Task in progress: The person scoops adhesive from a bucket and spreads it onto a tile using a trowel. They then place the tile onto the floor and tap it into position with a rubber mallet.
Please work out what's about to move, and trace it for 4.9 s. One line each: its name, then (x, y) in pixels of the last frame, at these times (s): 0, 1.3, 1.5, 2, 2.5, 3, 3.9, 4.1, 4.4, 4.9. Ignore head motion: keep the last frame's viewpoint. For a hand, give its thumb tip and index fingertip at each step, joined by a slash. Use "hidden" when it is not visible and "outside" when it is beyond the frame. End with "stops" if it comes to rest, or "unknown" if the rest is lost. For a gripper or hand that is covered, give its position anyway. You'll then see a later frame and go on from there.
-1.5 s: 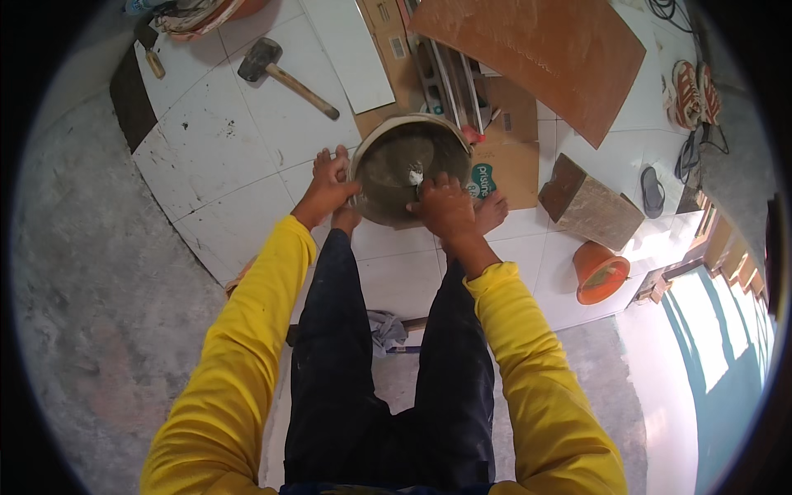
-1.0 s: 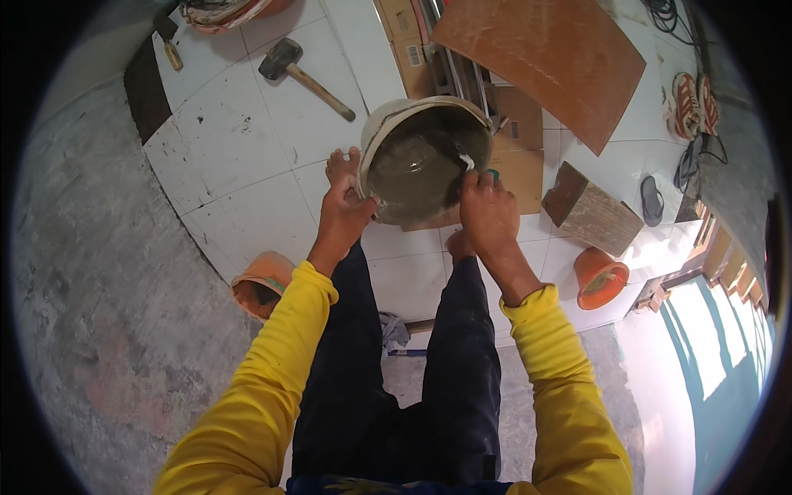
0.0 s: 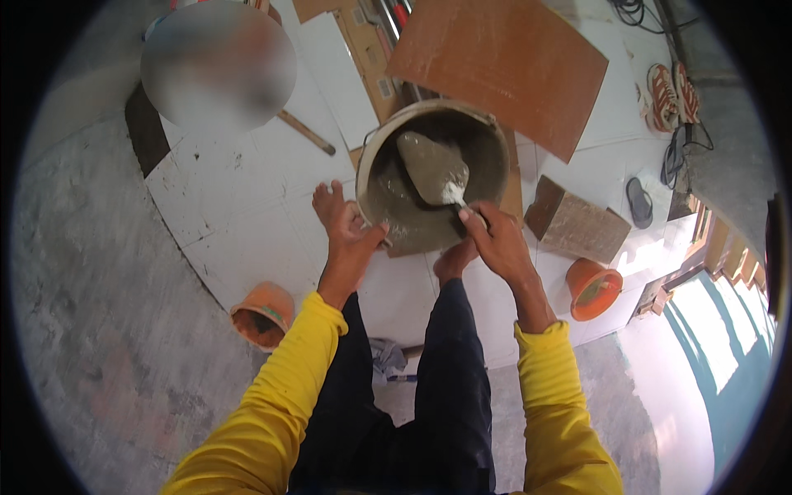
beige adhesive bucket: (432, 174) (417, 181) (420, 178) (430, 187) (430, 187) (422, 163) (396, 186) (389, 185) (380, 181) (366, 179)
wooden-handled trowel: (450, 192) (558, 113) (545, 164) (456, 183) (424, 210) (532, 134) (527, 108) (491, 89) (482, 48) (541, 89)
left hand: (383, 221)/(374, 195) (374, 223)/(370, 204) (374, 222)/(368, 206) (382, 233)/(377, 215) (385, 234)/(373, 222) (380, 211)/(371, 200) (357, 229)/(351, 217) (352, 228)/(347, 216) (343, 228)/(338, 215) (332, 225)/(327, 215)
right hand: (465, 211)/(471, 210) (566, 129)/(553, 133) (543, 196)/(543, 194) (456, 214)/(465, 207) (439, 227)/(447, 224) (544, 168)/(545, 158) (541, 128)/(519, 131) (521, 107)/(499, 114) (495, 58)/(477, 71) (556, 105)/(532, 105)

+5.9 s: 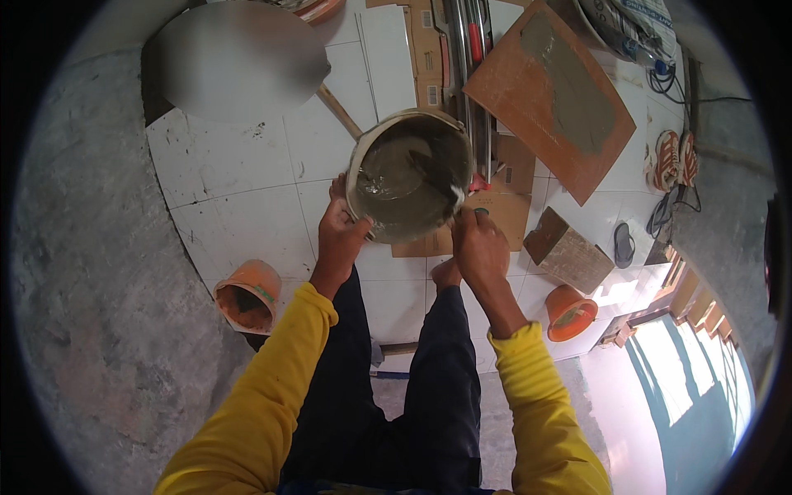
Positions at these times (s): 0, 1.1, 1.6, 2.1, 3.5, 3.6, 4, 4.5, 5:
beige adhesive bucket: (410, 176) (455, 177) (441, 175) (395, 202) (382, 203) (380, 203) (377, 211) stops
wooden-handled trowel: (454, 192) (482, 197) (577, 120) (570, 115) (523, 64) (519, 81) (560, 144) (552, 96) (503, 119)
left hand: (371, 216)/(363, 207) (399, 225)/(393, 205) (395, 224)/(388, 207) (357, 249)/(350, 236) (345, 251)/(337, 240) (342, 250)/(335, 240) (341, 257)/(332, 248) stops
right hand: (456, 227)/(466, 220) (506, 219)/(504, 214) (574, 147)/(579, 137) (576, 137)/(576, 134) (529, 74)/(528, 84) (523, 95)/(527, 97) (565, 163)/(549, 162) (565, 110)/(548, 120) (516, 139)/(509, 141)

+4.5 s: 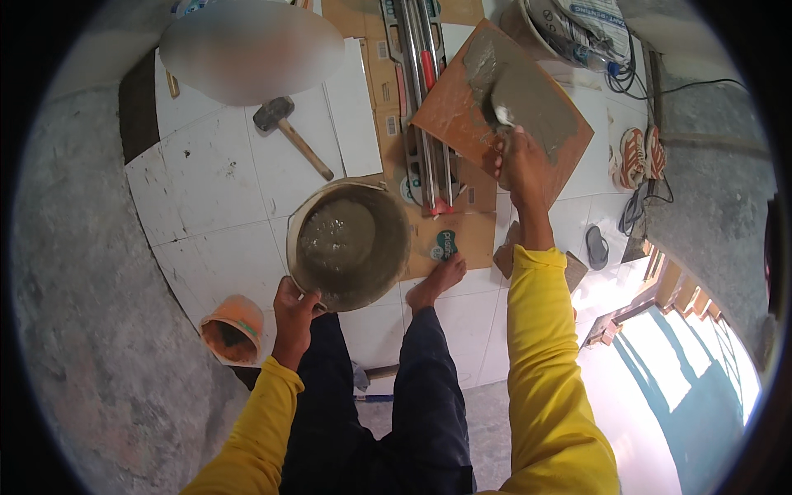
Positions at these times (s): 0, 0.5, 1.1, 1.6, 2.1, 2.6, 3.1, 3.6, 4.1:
beige adhesive bucket: (348, 245) (343, 244) (341, 245) (346, 238) (371, 221) (411, 224) (434, 242) (449, 225) (433, 216)
wooden-handled trowel: (504, 115) (457, 144) (490, 107) (450, 178) (471, 190) (445, 221) (432, 253) (515, 212) (525, 185)
left hand: (318, 290)/(309, 282) (312, 290)/(304, 283) (310, 292)/(303, 284) (316, 283)/(308, 275) (338, 263)/(332, 251) (374, 265)/(367, 258) (394, 281)/(388, 271) (416, 265)/(372, 224) (406, 251)/(366, 218)
right hand: (517, 127)/(501, 139) (470, 162)/(465, 164) (505, 120)/(496, 130) (458, 204)/(458, 200) (482, 214)/(483, 213) (452, 249)/(452, 243) (445, 269)/(450, 262) (527, 239)/(527, 229) (534, 207)/(524, 203)

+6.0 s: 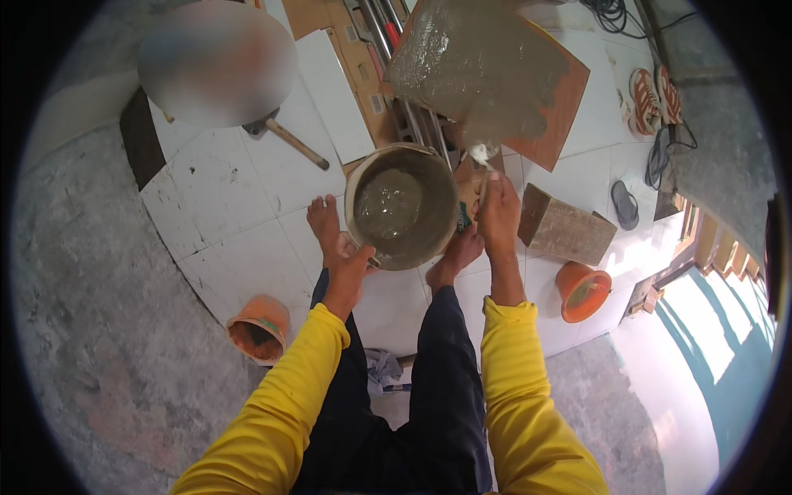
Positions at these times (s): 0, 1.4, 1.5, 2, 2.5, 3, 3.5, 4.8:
beige adhesive bucket: (401, 207) (420, 202) (422, 204) (427, 207) (441, 197) (466, 200) (474, 197) (465, 205)
wooden-handled trowel: (480, 152) (570, 106) (583, 113) (580, 119) (556, 153) (480, 201) (471, 219) (564, 166)
left hand: (372, 249)/(364, 227) (385, 241)/(379, 228) (386, 243)/(381, 228) (392, 248)/(385, 231) (405, 240)/(396, 221) (429, 242)/(421, 231) (437, 237)/(430, 224) (429, 243)/(423, 232)
right hand: (492, 176)/(482, 181) (574, 122)/(577, 122) (585, 125)/(587, 128) (592, 137)/(579, 137) (560, 172)/(560, 171) (481, 231)/(489, 223) (488, 239)/(489, 229) (575, 188)/(568, 186)

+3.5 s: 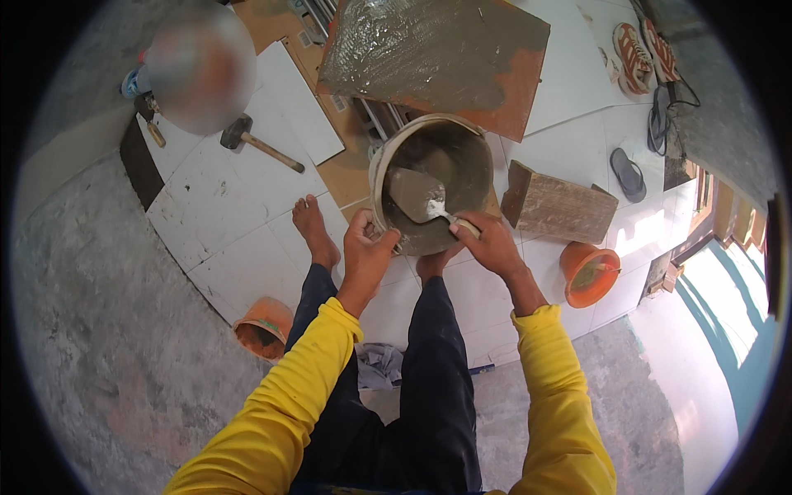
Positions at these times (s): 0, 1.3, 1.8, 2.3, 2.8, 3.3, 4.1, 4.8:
beige adhesive bucket: (432, 184) (430, 195) (429, 194) (431, 207) (436, 193) (438, 188) (425, 198) (355, 235)
wooden-handled trowel: (436, 208) (539, 139) (494, 213) (442, 223) (497, 180) (514, 164) (504, 89) (448, 168)
left hand: (396, 231)/(388, 218) (394, 238)/(388, 227) (394, 236)/(387, 225) (396, 248)/(390, 237) (402, 234)/(394, 222) (406, 227)/(399, 213) (390, 237)/(383, 226) (325, 281)/(319, 266)
right hand: (455, 227)/(458, 217) (553, 162)/(548, 161) (500, 243)/(507, 235) (456, 244)/(463, 237) (508, 214)/(513, 199) (519, 194)/(527, 181) (519, 104)/(501, 111) (448, 194)/(446, 197)

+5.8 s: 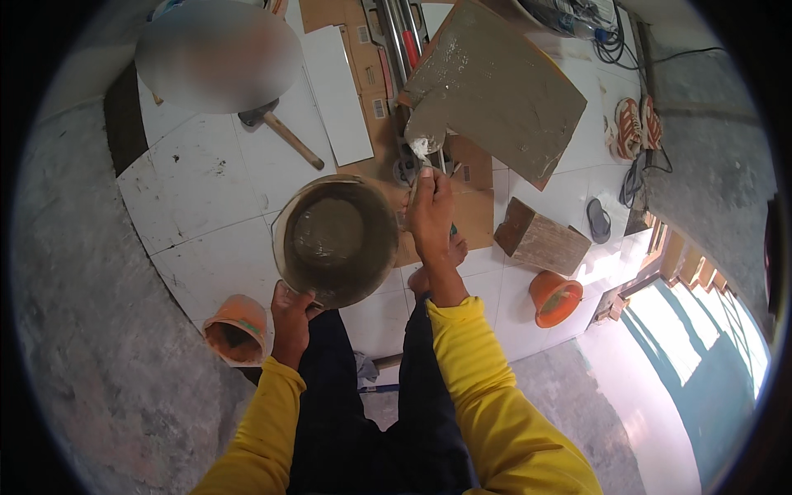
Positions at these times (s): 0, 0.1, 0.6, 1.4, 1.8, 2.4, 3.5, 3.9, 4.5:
beige adhesive bucket: (335, 241) (333, 242) (329, 241) (397, 241) (414, 241) (431, 237) (333, 219) (324, 228) (321, 230)
wooden-handled trowel: (422, 146) (418, 147) (516, 159) (522, 231) (567, 177) (560, 131) (488, 48) (495, 59) (463, 123)
left hand: (311, 291)/(304, 279) (308, 291)/(300, 279) (306, 292)/(299, 277) (362, 283)/(356, 267) (379, 284)/(372, 263) (398, 277)/(388, 265) (311, 272)/(302, 264) (305, 279)/(296, 272) (301, 283)/(293, 276)
right hand: (427, 170)/(418, 175) (417, 172)/(413, 177) (515, 178)/(521, 179) (522, 255)/(521, 250) (573, 197)/(573, 193) (572, 147)/(569, 147) (496, 61)/(508, 64) (516, 69)/(513, 79) (480, 139)/(489, 135)

